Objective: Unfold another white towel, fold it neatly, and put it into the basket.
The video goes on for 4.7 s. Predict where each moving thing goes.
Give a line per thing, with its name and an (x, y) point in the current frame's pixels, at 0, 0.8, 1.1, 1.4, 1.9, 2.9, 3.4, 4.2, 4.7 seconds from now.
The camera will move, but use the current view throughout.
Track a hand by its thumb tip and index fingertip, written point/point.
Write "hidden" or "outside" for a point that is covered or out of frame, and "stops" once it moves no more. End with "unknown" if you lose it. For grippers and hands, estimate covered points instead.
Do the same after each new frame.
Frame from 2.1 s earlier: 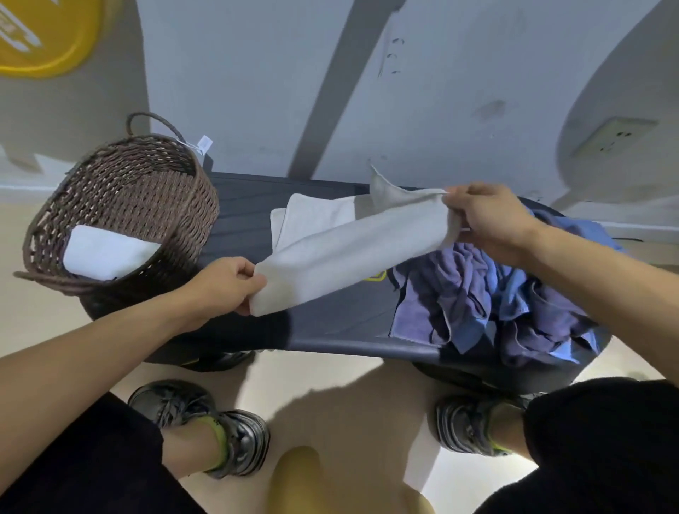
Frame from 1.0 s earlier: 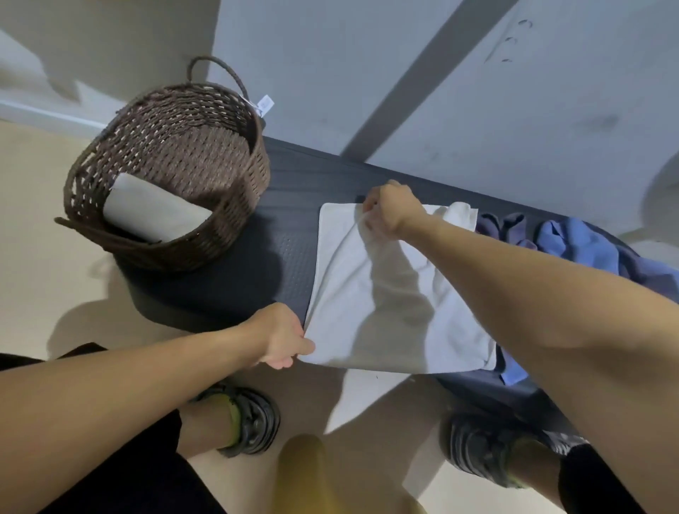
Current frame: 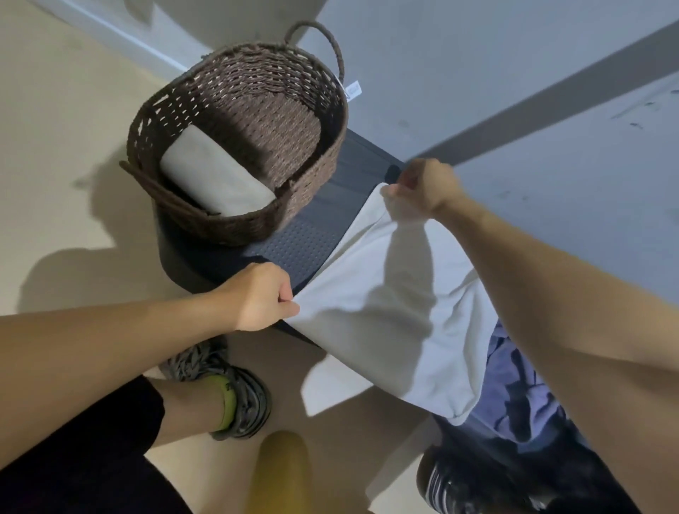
white towel: (401, 307) (401, 301) (399, 304) (397, 304) (396, 301) (388, 278) (394, 286) stops
left hand: (295, 305)/(278, 311) (295, 316)/(283, 324) (297, 316)/(282, 325) (300, 317)/(287, 324) (301, 309)/(294, 311) (356, 302)/(352, 286) (367, 356)/(366, 341) stops
right hand: (393, 187)/(405, 194) (380, 194)/(387, 195) (379, 202)/(387, 194) (377, 194)/(380, 192) (372, 177)/(376, 180) (465, 280)/(476, 295) (421, 387)/(430, 396) (427, 389)/(436, 399) (455, 397)/(443, 392)

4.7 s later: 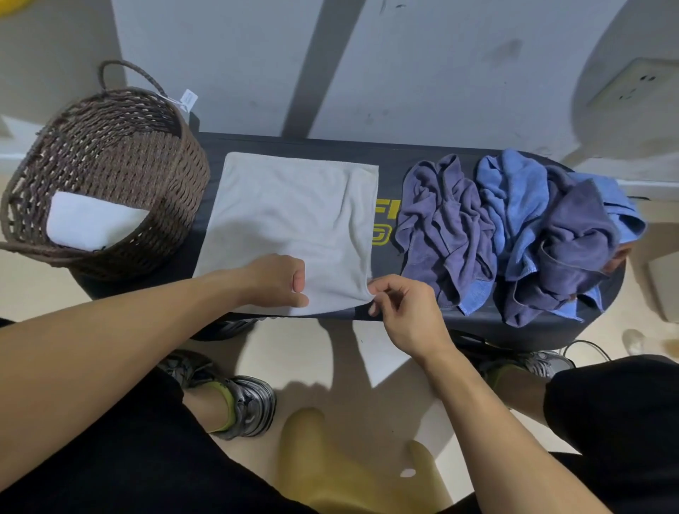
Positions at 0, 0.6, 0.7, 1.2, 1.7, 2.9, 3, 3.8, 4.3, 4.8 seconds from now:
white towel: (292, 231) (294, 234) (293, 234) (295, 232) (293, 241) (311, 224) (313, 222) (317, 219) (313, 212) (314, 261)
left hand: (306, 299)/(298, 289) (305, 280)/(297, 260) (306, 280)/(298, 260) (304, 266)/(296, 257) (277, 160)/(271, 158) (267, 140)/(258, 146) (259, 138)/(249, 145) (272, 292)/(274, 265) (247, 272)/(244, 269) (235, 287)/(233, 293)
right hand: (383, 295)/(368, 295) (383, 252)/(389, 258) (377, 213)/(380, 214) (364, 166)/(372, 167) (364, 165)/(373, 171) (387, 162)/(398, 164) (388, 159)/(400, 166) (368, 291)/(369, 253) (386, 262)/(391, 275) (402, 295)/(419, 310)

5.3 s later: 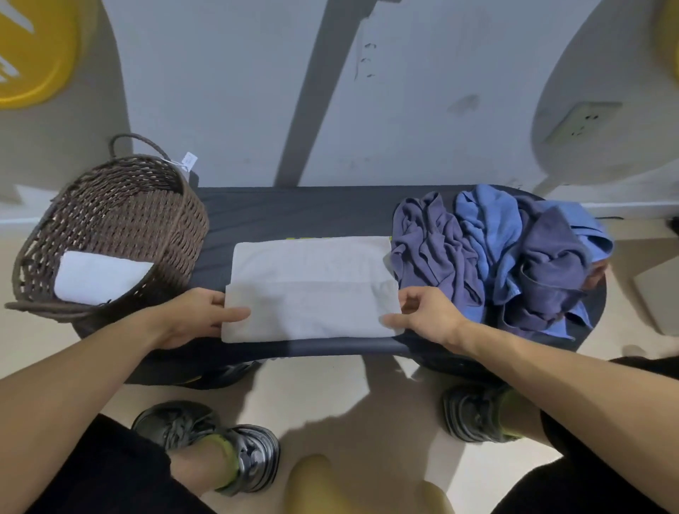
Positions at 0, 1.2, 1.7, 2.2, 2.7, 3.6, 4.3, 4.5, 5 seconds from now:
white towel: (312, 291) (304, 296) (306, 298) (304, 301) (306, 302) (282, 282) (257, 294) stops
left hand: (248, 313)/(249, 313) (226, 267)/(223, 273) (232, 317)/(221, 323) (227, 304)/(214, 290) (319, 316)/(318, 282) (322, 264)/(320, 275) (238, 288)/(230, 275) (234, 294)/(218, 290) (240, 320)/(211, 311)
right hand: (381, 320)/(394, 317) (383, 258)/(386, 271) (383, 305)/(397, 311) (390, 332)/(402, 334) (374, 316)/(391, 316) (286, 311)/(287, 287) (265, 328)/(260, 303) stops

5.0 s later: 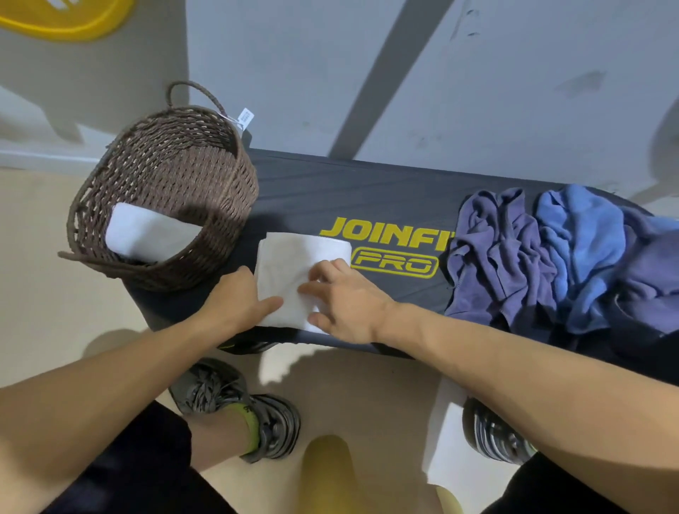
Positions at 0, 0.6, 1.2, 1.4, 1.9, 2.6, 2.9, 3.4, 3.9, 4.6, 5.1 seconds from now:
white towel: (299, 279) (373, 298) (410, 376) (415, 357) (414, 347) (403, 334) (396, 321) (402, 306) (400, 298) (536, 323) (243, 199)
left hand: (280, 300)/(252, 285) (338, 290)/(328, 269) (363, 281)/(366, 283) (358, 306)/(358, 302) (365, 308)/(362, 297) (356, 316)/(357, 307) (352, 289)/(340, 286) (358, 276)/(336, 283) (362, 271)/(342, 297) (445, 248)/(449, 219) (282, 134)/(264, 139)
right hand: (309, 313)/(300, 285) (361, 310)/(358, 233) (428, 317)/(434, 322) (427, 300)/(429, 305) (413, 327)/(407, 312) (407, 325)/(411, 310) (415, 304)/(430, 316) (424, 285)/(439, 288) (422, 279)/(438, 285) (404, 285)/(401, 229) (286, 202)/(302, 216)

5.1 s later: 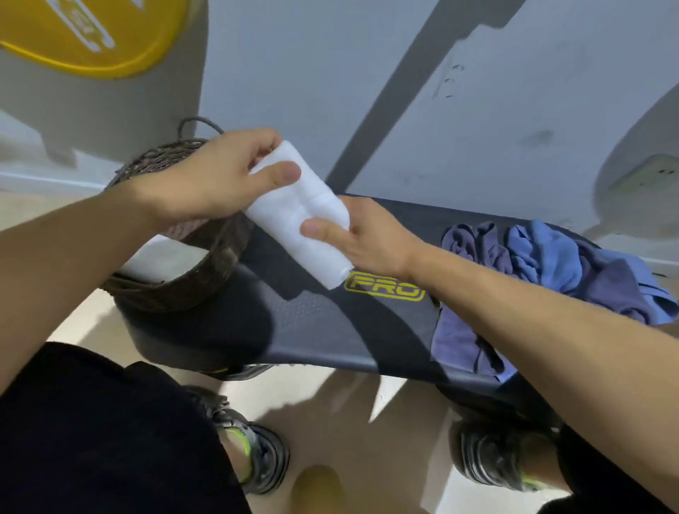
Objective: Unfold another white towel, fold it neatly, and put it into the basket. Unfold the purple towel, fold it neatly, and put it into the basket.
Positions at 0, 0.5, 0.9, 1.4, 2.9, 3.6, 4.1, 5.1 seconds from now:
white towel: (300, 215) (183, 187) (191, 217) (196, 223) hidden (171, 221) stops
purple towel: (610, 286) hidden hidden hidden (625, 332) (646, 326) (502, 273) (416, 272)
left hand: (301, 168)/(282, 172) (137, 161)/(141, 151) (150, 194)/(150, 182) (161, 219)/(163, 186) (614, 336)/(588, 301) (601, 234)/(600, 250) (468, 227)/(469, 228) (400, 276)/(407, 244)
right hand: (301, 225)/(313, 238) (191, 181)/(205, 179) (190, 208)/(194, 208) (196, 226)/(190, 202) (613, 321)/(607, 310) (611, 248)/(587, 223) (506, 292)/(493, 228) (458, 280)/(450, 256)

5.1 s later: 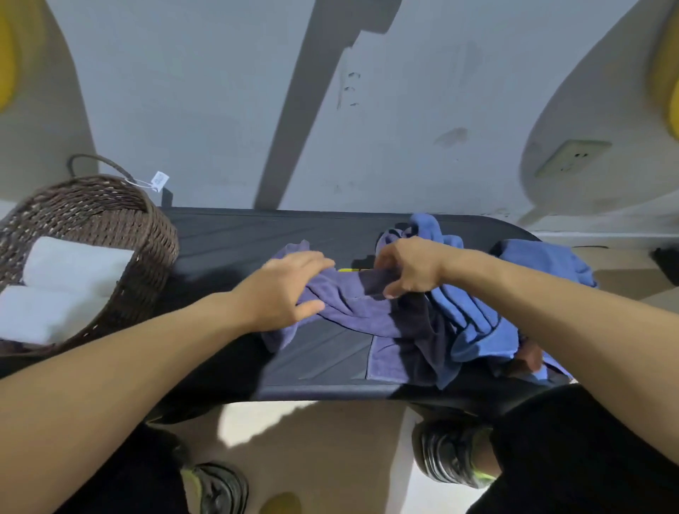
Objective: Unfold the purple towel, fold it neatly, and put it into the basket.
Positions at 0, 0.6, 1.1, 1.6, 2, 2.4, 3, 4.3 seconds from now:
purple towel: (334, 297) (323, 296) (302, 273) (315, 274) (333, 280) (308, 279) (300, 273) (302, 323)
left hand: (323, 300)/(330, 263) (347, 303)/(340, 276) (289, 204)/(285, 225) (271, 233)/(258, 244) (366, 291)/(349, 242) (312, 217)/(328, 238) (261, 168)/(291, 198) (279, 275)/(275, 273)
right hand: (386, 294)/(379, 268) (340, 274)/(370, 280) (371, 294)/(370, 284) (392, 247)/(395, 253) (357, 241)/(350, 244) (342, 229)/(338, 216) (338, 283)/(366, 269) (329, 320)/(336, 313)

